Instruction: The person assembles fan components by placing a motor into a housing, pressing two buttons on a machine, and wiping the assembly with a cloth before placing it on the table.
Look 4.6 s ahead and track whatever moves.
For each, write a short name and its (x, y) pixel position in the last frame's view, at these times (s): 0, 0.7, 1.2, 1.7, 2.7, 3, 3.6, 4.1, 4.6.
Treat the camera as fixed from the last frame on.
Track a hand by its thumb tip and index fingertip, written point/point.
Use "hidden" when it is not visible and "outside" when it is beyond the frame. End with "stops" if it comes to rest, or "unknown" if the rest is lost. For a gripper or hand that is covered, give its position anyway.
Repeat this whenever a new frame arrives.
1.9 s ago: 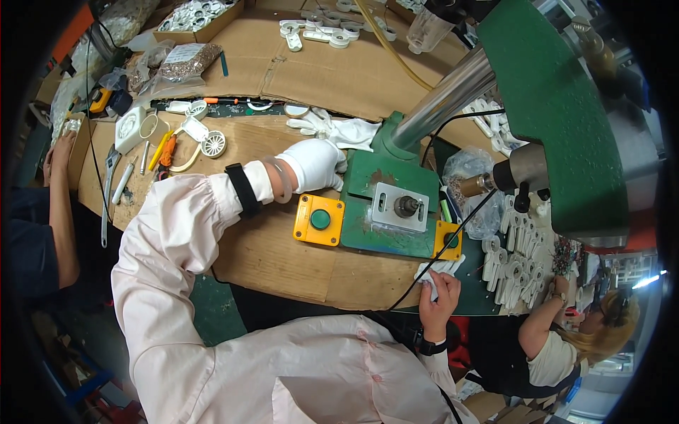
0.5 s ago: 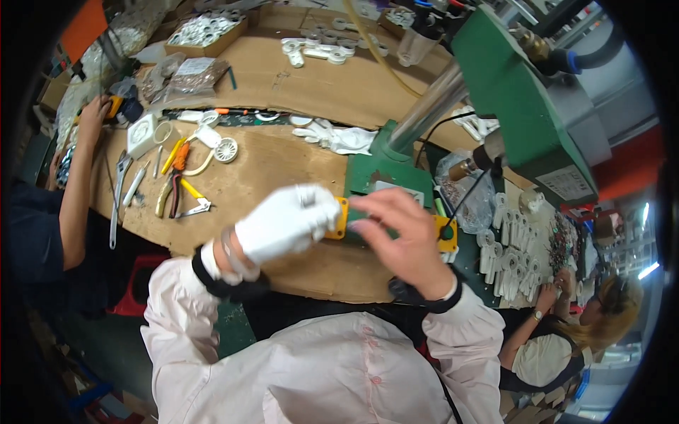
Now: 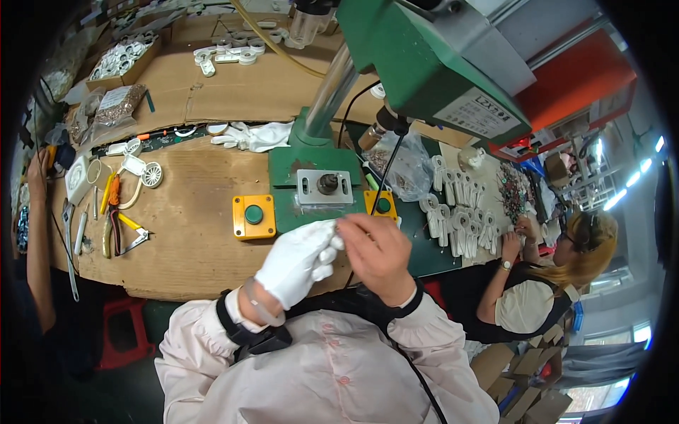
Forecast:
loose white cloth glove: (384, 243) (384, 243) (384, 243) (384, 243) (384, 243) (384, 243) (378, 236) (392, 250) (378, 224)
white fan housing: hidden hidden hidden hidden (485, 234) (485, 234) (485, 234) (485, 234) (445, 208)
left hand: (327, 223)/(340, 225) (185, 266)/(200, 260) (235, 181)/(231, 170) (257, 187)/(251, 182) (388, 268)/(376, 259) (386, 257)/(382, 248) (375, 279)/(373, 268) (388, 259)/(379, 248) (369, 290)/(368, 273)
right hand: (349, 233)/(343, 223) (398, 168)/(393, 162) (417, 196)/(417, 191) (439, 227)/(437, 224) (385, 282)/(388, 273) (418, 208)/(416, 201) (386, 250)/(384, 242) (403, 272)/(404, 270) (426, 204)/(440, 187)

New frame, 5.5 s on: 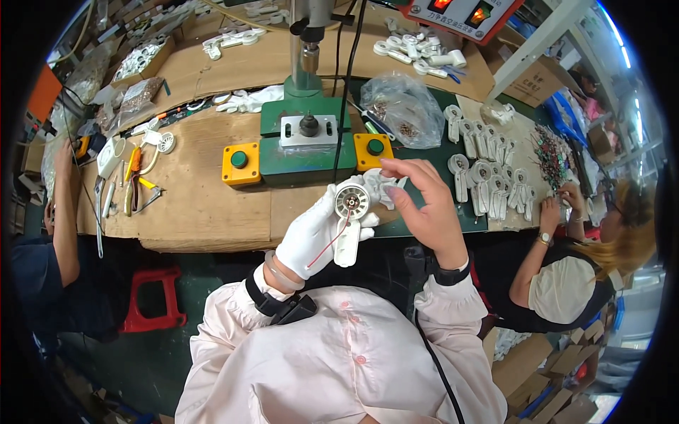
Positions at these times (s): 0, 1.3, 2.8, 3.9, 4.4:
white fan housing: (349, 220) (345, 228) (498, 209) (527, 160) (533, 168)
left hand: (327, 189)/(363, 184) (325, 197)/(355, 190) (419, 219)/(423, 210) (406, 204)/(406, 204) (410, 219)/(410, 215)
right hand: (381, 203)/(381, 166) (368, 211)/(360, 192) (484, 229)/(475, 239) (532, 164)/(530, 161) (492, 150)/(492, 148)

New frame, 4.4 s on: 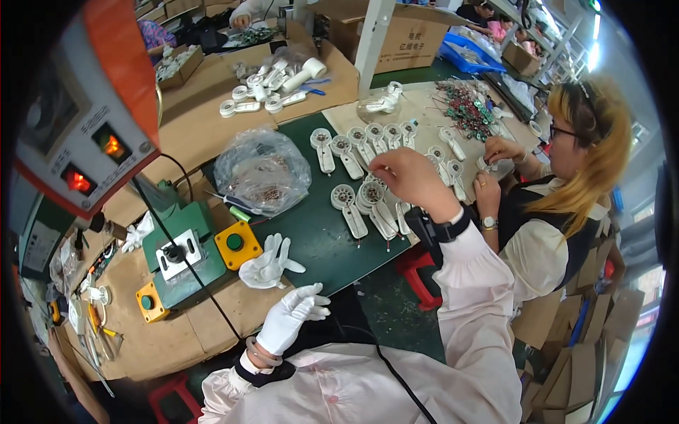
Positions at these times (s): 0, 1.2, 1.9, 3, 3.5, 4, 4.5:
white fan housing: (349, 209) (300, 301) (299, 311) (306, 298) (410, 206) (443, 125) hidden
left hand: (310, 300)/(317, 285) (268, 292)/(295, 275) (271, 299)/(295, 285) (284, 284)/(305, 268) (333, 269)/(329, 242) (329, 275)/(329, 257) (328, 277)/(327, 260)
right hand: (377, 170)/(377, 166) (311, 308)/(295, 276) (314, 308)/(295, 288) (330, 311)/(332, 292) (428, 234)/(423, 233) (446, 131)/(446, 133) (438, 133)/(436, 133)

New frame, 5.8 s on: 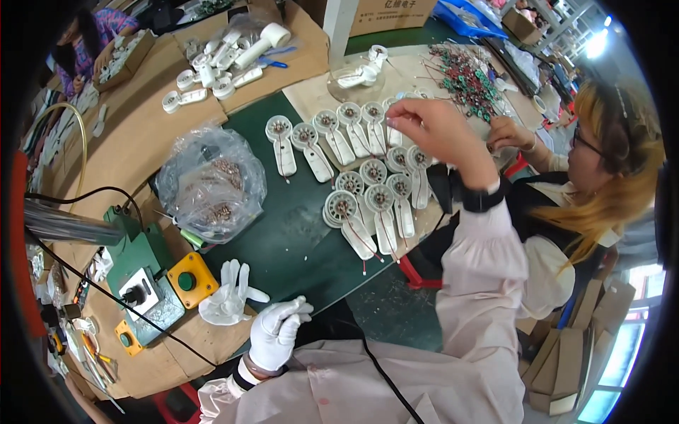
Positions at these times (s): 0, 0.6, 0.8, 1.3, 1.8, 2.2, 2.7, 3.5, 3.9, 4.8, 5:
white fan housing: (382, 215) (385, 218) (354, 279) (259, 364) (243, 382) (242, 379) (235, 375) (237, 374) (238, 372) (241, 368) (238, 365)
left hand: (299, 320)/(301, 303) (298, 321)/(299, 299) (285, 331)/(285, 298) (216, 365)/(238, 343) (205, 380)/(219, 358) (203, 377)/(218, 352) (195, 376)/(212, 352) (198, 376)/(213, 352) (198, 377)/(214, 352) (201, 375)/(214, 353) (197, 372)/(210, 352)
right hand: (397, 129)/(395, 120) (382, 220)/(396, 185) (353, 286)/(365, 243) (260, 371)/(242, 368) (237, 391)/(219, 391) (232, 387)/(214, 385) (234, 389)/(203, 381) (225, 390)/(211, 387) (225, 387)/(215, 386) (226, 383)/(217, 381) (223, 382)/(211, 380)

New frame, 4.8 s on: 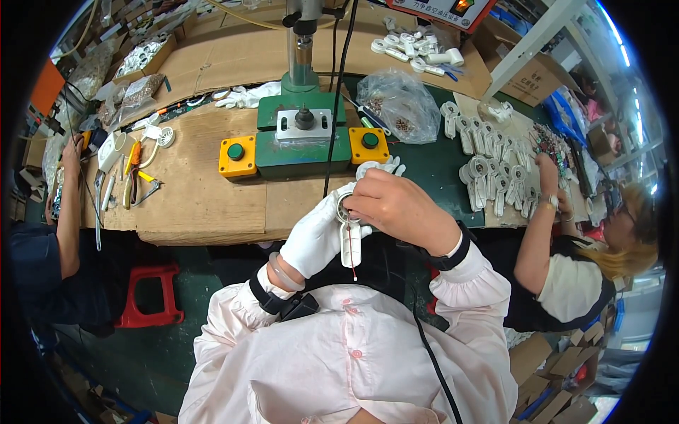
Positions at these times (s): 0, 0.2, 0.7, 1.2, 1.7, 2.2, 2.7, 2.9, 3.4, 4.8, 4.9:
white fan housing: (350, 227) (348, 223) (309, 161) (308, 125) stops
left hand: (331, 197)/(356, 188) (328, 193)/(354, 185) (278, 133)/(310, 125) (295, 134)/(318, 127) (295, 140)/(321, 135) (240, 174)/(224, 147) (256, 169)/(244, 139) (231, 169)/(216, 147) (220, 171)/(206, 156) (225, 188)/(206, 167) (225, 188)/(206, 167)
right hand: (356, 214)/(352, 206) (354, 212)/(348, 200) (312, 157)/(296, 102) (309, 118)/(301, 84) (327, 118)/(318, 79) (374, 163)/(371, 135) (374, 155)/(379, 127) (395, 135)/(396, 120) (396, 113)/(395, 115) (310, 103)/(310, 99) (310, 103)/(309, 99)

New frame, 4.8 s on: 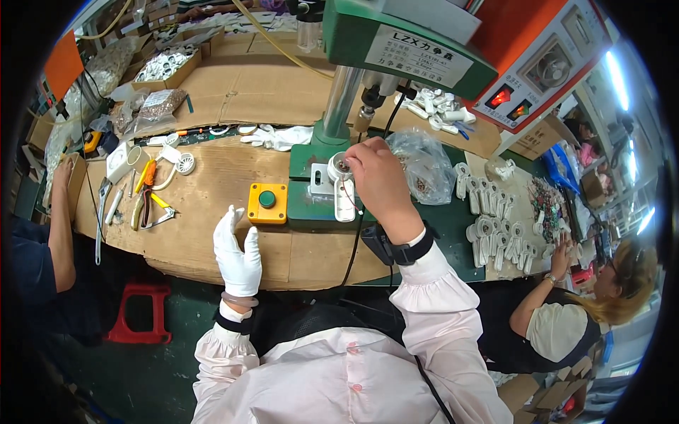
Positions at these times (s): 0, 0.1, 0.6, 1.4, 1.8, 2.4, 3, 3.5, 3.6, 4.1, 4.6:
white fan housing: (343, 184) (343, 184) (343, 184) (343, 184) (338, 184) (338, 185) (338, 185) (338, 186) (337, 186) (340, 182) (323, 155)
left hand: (249, 231)/(232, 207) (250, 231)/(232, 207) (249, 231)/(232, 207) (249, 230)/(232, 206) (248, 230)/(231, 207) (285, 227)/(266, 194) (250, 236)/(229, 213) (313, 206)/(331, 199) (316, 200)/(340, 201) (331, 200)/(349, 205) (318, 175)/(328, 181)
right hand: (348, 160)/(348, 156) (348, 160)/(348, 156) (347, 161)/(348, 158) (349, 161)/(349, 157) (351, 163)/(343, 155) (397, 220)/(402, 197) (414, 234)/(418, 217) (388, 244)/(384, 240) (396, 252)/(392, 248) (415, 255)/(411, 251) (415, 251)/(412, 246)

